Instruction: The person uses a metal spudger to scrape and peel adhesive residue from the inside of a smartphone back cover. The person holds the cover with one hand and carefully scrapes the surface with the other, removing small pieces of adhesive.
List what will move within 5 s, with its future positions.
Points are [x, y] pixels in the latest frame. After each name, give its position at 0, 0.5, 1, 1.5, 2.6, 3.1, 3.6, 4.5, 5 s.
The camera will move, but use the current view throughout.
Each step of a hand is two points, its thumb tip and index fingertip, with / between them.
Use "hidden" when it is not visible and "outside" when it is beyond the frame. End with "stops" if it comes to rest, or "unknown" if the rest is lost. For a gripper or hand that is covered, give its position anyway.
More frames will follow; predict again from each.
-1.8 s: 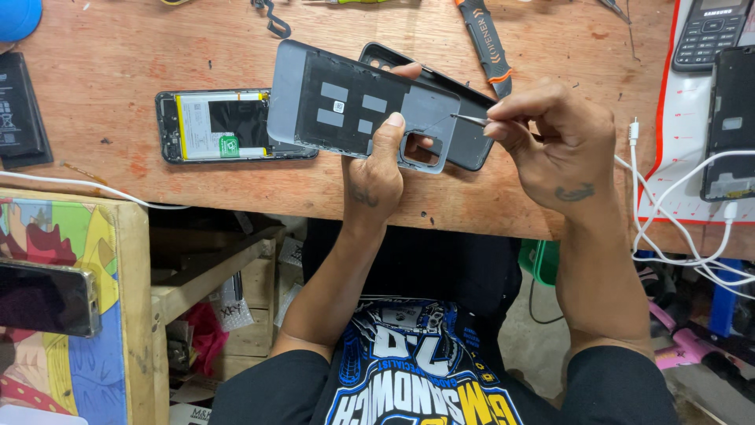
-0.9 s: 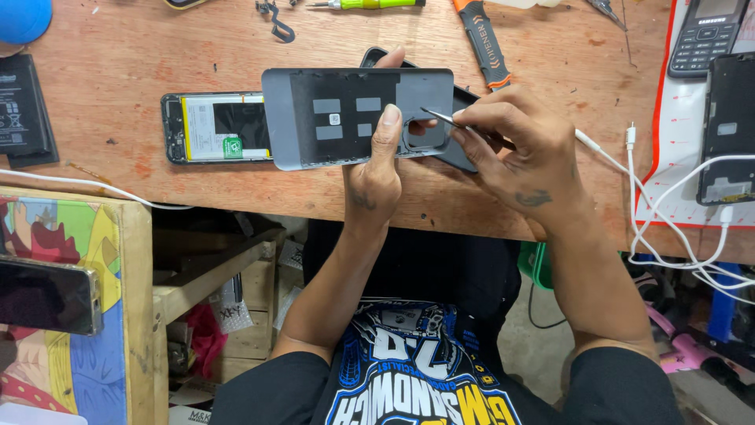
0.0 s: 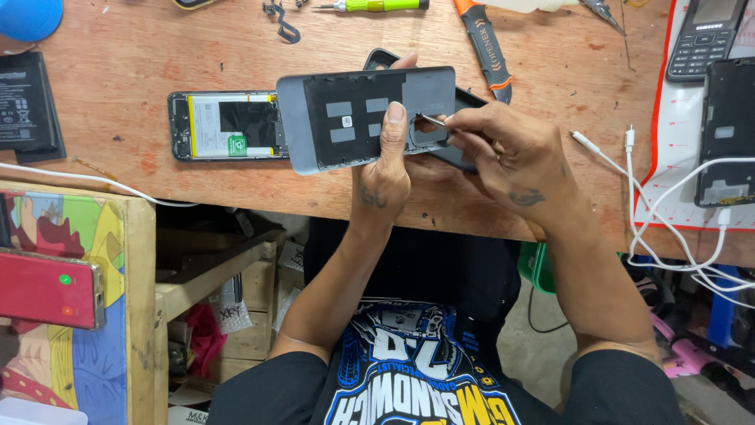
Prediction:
gray smartphone back cover: [367, 117] [378, 116] [370, 110] [380, 106] [395, 113] stops
thin metal spudger: [439, 123] [442, 124] [431, 119] [442, 120] [453, 127] [462, 120] [472, 119] [447, 128] [445, 133]
left hand: [394, 108]/[414, 77] [401, 107]/[419, 75] [391, 99]/[407, 62] [403, 103]/[415, 83] [420, 106]/[439, 88] [421, 108]/[439, 99] [419, 104]/[442, 81] [419, 114]/[427, 102] [429, 117]/[432, 101]
right hand: [457, 141]/[455, 123] [455, 139]/[452, 120] [437, 140]/[447, 117] [441, 130]/[444, 110] [464, 140]/[467, 118] [476, 130]/[474, 114] [489, 125]/[494, 115] [474, 145]/[458, 124] [464, 139]/[452, 120]

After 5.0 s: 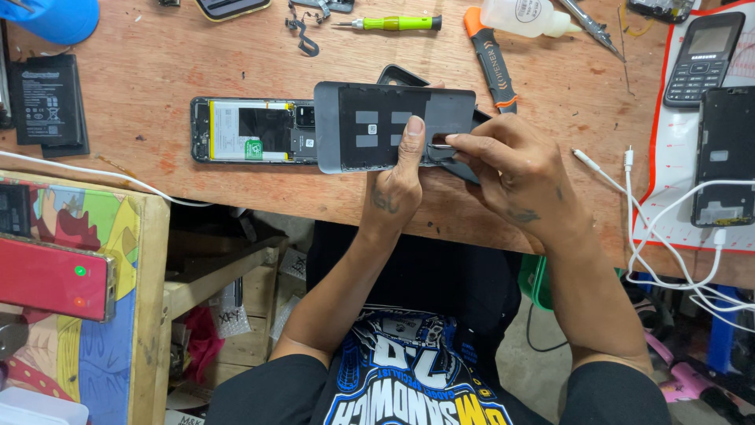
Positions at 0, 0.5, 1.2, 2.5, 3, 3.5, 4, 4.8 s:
gray smartphone back cover: [394, 126] [396, 124] [401, 124] [396, 126] [363, 148] [317, 207] [226, 256] [182, 265]
thin metal spudger: [444, 146] [442, 144] [440, 146] [439, 147] [420, 160] [371, 199] hidden hidden
left hand: [429, 131]/[433, 117] [421, 133]/[420, 107] [419, 124]/[436, 112] [409, 125]/[429, 104] [386, 135]/[402, 112] [333, 191]/[338, 167] [231, 249]/[234, 221] [169, 260]/[188, 228]
right hand: [461, 154]/[451, 135] [459, 156]/[452, 138] [460, 166]/[451, 141] [470, 155]/[449, 138] [436, 172]/[426, 150] [386, 210]/[364, 193] [351, 184]/[311, 157] [349, 176]/[309, 145]

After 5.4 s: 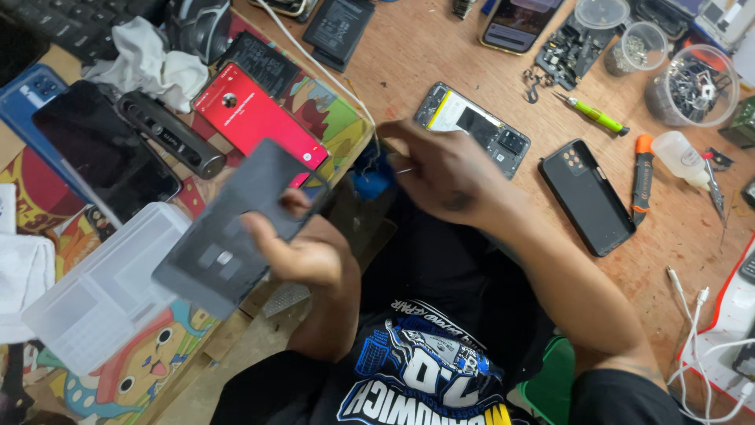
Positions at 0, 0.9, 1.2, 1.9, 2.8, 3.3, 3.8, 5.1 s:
gray smartphone back cover: [242, 228] [384, 116] [384, 109] [377, 110] [418, 126] [431, 118] stops
thin metal spudger: [405, 171] [436, 143] [426, 139] [431, 140] [515, 122] [479, 145] [471, 151] [479, 156]
left hand: [253, 222]/[264, 196] [408, 111]/[418, 134] [388, 108]/[417, 134] [387, 113]/[407, 119] [432, 134]/[453, 143] [449, 127]/[461, 150] [450, 131]/[462, 155] [455, 131]/[460, 154]
right hand: [400, 166]/[380, 130] [454, 155]/[450, 143] [437, 155]/[438, 140] [434, 163]/[437, 142] [526, 139]/[521, 114] [504, 157]/[500, 147] [496, 172]/[481, 150] [496, 165]/[492, 151]

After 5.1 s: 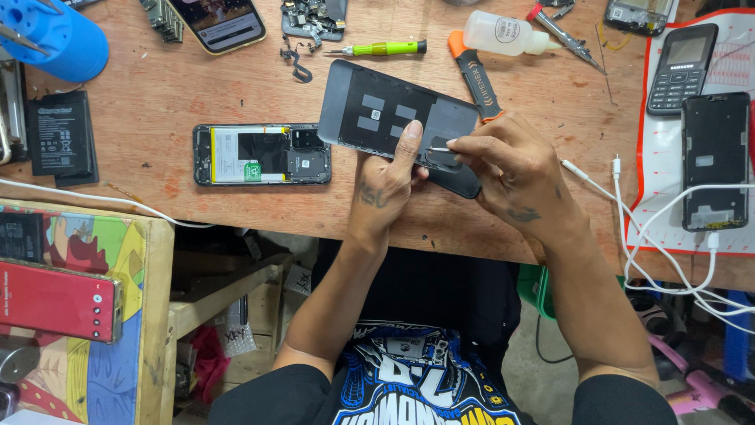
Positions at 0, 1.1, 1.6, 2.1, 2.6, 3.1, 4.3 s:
gray smartphone back cover: [398, 116] [397, 115] [396, 115] [395, 115] [395, 115] [391, 116] [377, 116]
thin metal spudger: [444, 149] [439, 153] [440, 157] [458, 152] [498, 131] [469, 145] [462, 139]
left hand: [418, 124]/[427, 148] [417, 125]/[428, 152] [416, 126]/[426, 148] [416, 125]/[426, 147] [417, 125]/[426, 149] [408, 124]/[422, 145] [390, 120]/[413, 144]
right hand: [465, 157]/[455, 143] [477, 160]/[453, 146] [464, 167]/[453, 151] [464, 167]/[475, 149] [503, 143]/[516, 134] [484, 151]/[488, 138] [477, 155]/[472, 140]

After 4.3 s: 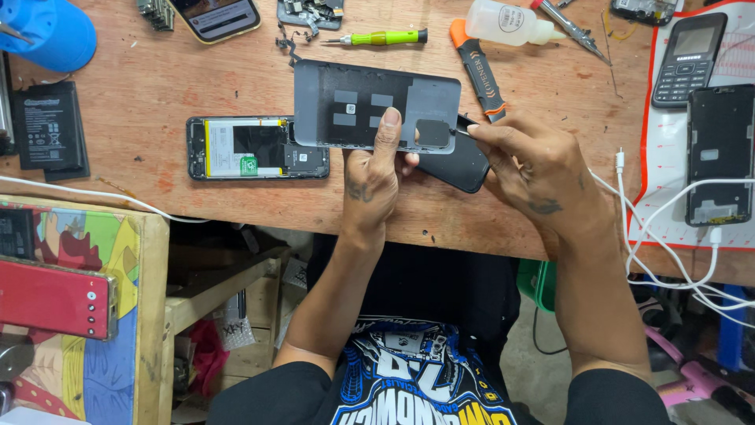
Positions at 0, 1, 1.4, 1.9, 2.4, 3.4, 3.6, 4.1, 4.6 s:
gray smartphone back cover: [376, 107] [379, 108] [380, 107] [377, 107] [374, 108] [373, 108] [372, 109] [367, 128] [367, 129]
thin metal spudger: [465, 132] [458, 138] [462, 140] [466, 133] [457, 139] [452, 144] [453, 138] [460, 128] [455, 133]
left hand: [390, 112]/[414, 137] [392, 114]/[413, 143] [397, 114]/[419, 149] [392, 112]/[414, 145] [390, 113]/[410, 145] [387, 112]/[412, 138] [402, 116]/[416, 130] [407, 127]/[431, 124] [406, 133]/[434, 116]
right hand: [480, 148]/[475, 133] [471, 150]/[469, 135] [468, 148]/[474, 135] [472, 145]/[477, 132] [475, 145]/[469, 135] [459, 149]/[463, 140] [461, 148]/[464, 137] [466, 139]/[471, 130] [479, 141]/[465, 127]

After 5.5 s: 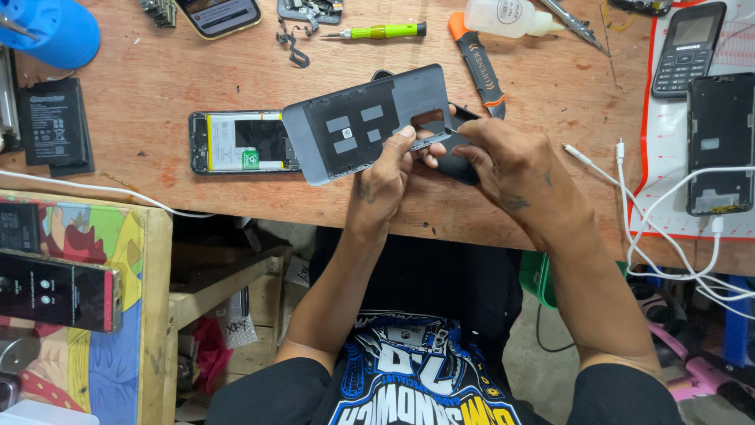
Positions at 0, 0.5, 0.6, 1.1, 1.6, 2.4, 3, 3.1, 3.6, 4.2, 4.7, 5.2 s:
right hand: [460, 148]/[465, 132] [462, 144]/[463, 115] [462, 140]/[470, 121] [472, 149]/[457, 129] [459, 142]/[460, 123] [465, 143]/[462, 132] [457, 145]/[462, 132] [455, 146]/[463, 135] [455, 147]/[463, 129] [460, 143]/[458, 135] [458, 151]/[466, 135] [455, 152]/[467, 134]

